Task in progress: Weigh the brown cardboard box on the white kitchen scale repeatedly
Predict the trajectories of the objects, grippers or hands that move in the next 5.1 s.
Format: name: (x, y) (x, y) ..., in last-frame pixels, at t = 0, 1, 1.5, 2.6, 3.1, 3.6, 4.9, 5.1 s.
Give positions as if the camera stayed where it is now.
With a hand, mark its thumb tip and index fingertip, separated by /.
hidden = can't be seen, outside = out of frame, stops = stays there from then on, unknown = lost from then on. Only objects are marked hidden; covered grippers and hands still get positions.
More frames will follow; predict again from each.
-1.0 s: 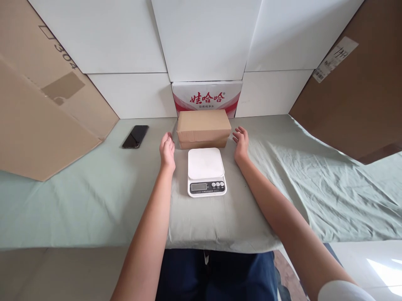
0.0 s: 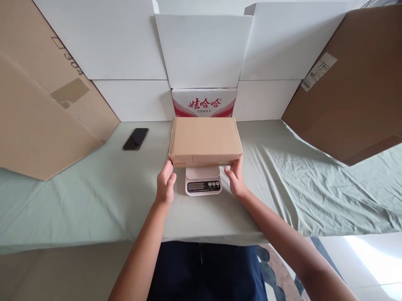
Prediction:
small brown cardboard box: (205, 141) (203, 151) (203, 151) (201, 128) (203, 133) (202, 133) (202, 126) (204, 136)
left hand: (175, 172)/(175, 153) (167, 176)/(164, 160) (162, 175)/(163, 160) (172, 139)/(178, 134) (177, 142)/(180, 137) (150, 143)/(155, 137) (178, 152)/(178, 140) (176, 167)/(176, 148)
right hand: (225, 167)/(234, 146) (237, 166)/(242, 150) (243, 160)/(243, 150) (221, 137)/(225, 129) (220, 141)/(223, 134) (234, 140)/(236, 137) (221, 151)/(226, 131) (225, 163)/(230, 142)

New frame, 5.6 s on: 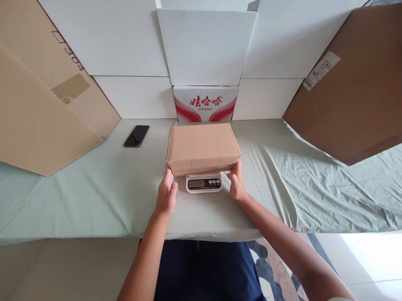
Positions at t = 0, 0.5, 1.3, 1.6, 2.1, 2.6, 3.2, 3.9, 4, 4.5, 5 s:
small brown cardboard box: (203, 148) (205, 148) (205, 149) (205, 149) (205, 149) (205, 146) (204, 128) stops
left hand: (176, 181)/(174, 159) (175, 179)/(172, 157) (161, 179)/(163, 157) (145, 178)/(159, 157) (148, 177)/(161, 158) (163, 177)/(171, 155) (175, 140)/(179, 131) stops
right hand: (228, 170)/(229, 152) (227, 169)/(230, 153) (248, 158)/(248, 149) (251, 156)/(247, 152) (248, 157)/(245, 151) (232, 162)/(231, 148) (222, 136)/(225, 132) (221, 138)/(224, 132) (221, 137)/(225, 131) (222, 137)/(226, 128) (222, 137)/(223, 131)

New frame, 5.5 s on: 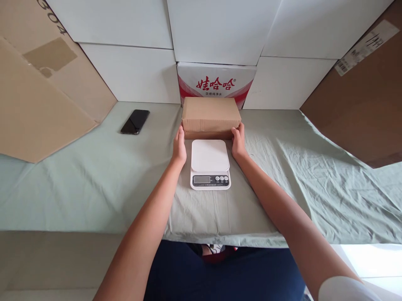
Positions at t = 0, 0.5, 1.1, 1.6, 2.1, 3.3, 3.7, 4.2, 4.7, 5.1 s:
small brown cardboard box: (211, 118) (211, 118) (210, 118) (211, 118) (211, 118) (214, 140) stops
left hand: (180, 128)/(184, 119) (180, 128)/(185, 120) (180, 128)/(185, 119) (180, 128)/(184, 120) (177, 126)/(182, 121) (172, 169)/(176, 151) (174, 169)/(177, 147) (159, 168)/(163, 145) (153, 167)/(161, 144) (157, 167)/(164, 143)
right hand: (233, 129)/(233, 122) (233, 128)/(233, 122) (232, 128)/(232, 122) (232, 128)/(232, 123) (230, 129)/(230, 122) (236, 166)/(243, 145) (237, 165)/(241, 148) (260, 156)/(263, 141) (267, 151)/(263, 141) (264, 152)/(261, 141)

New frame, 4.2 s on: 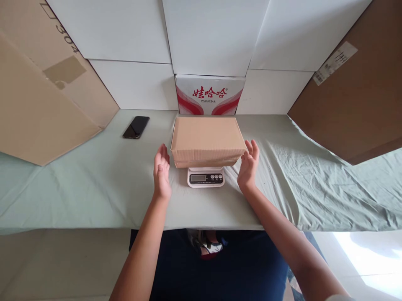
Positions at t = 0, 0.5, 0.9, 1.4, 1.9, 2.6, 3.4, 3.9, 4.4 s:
small brown cardboard box: (208, 141) (208, 141) (208, 141) (208, 141) (208, 141) (208, 141) (207, 142) (206, 112) (202, 125)
left hand: (159, 166)/(162, 146) (154, 165)/(161, 145) (157, 165)/(163, 145) (160, 165)/(166, 145) (161, 165)/(168, 145) (160, 166)/(168, 145) (163, 165)/(172, 146) (179, 136)/(183, 134) unknown
right hand: (248, 154)/(251, 141) (255, 151)/(252, 142) (252, 151)/(250, 142) (249, 151)/(246, 142) (249, 151)/(245, 143) (247, 151)/(245, 144) (241, 154)/(239, 143) (228, 134)/(235, 114) (222, 133)/(224, 121)

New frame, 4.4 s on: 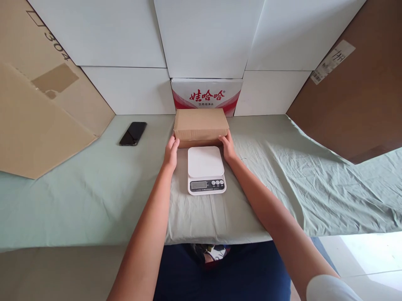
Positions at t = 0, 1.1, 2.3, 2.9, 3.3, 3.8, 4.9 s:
small brown cardboard box: (201, 128) (201, 127) (205, 120) (207, 148) stops
right hand: (221, 136)/(223, 124) (237, 135)/(240, 125) (229, 141)/(235, 120) (232, 165)/(242, 144) (233, 164)/(238, 146) (253, 156)/(256, 143) (252, 155)/(251, 145)

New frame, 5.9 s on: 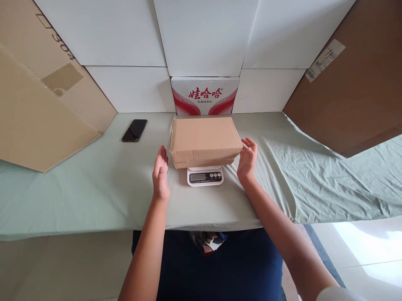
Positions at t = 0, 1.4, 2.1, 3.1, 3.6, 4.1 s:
small brown cardboard box: (205, 142) (203, 124) (202, 124) (202, 124) (204, 116) (204, 141)
right hand: (247, 148)/(245, 140) (220, 135)/(224, 120) (225, 132)/(232, 121) (223, 132)/(224, 123) (220, 136)/(229, 118) (225, 163)/(234, 142)

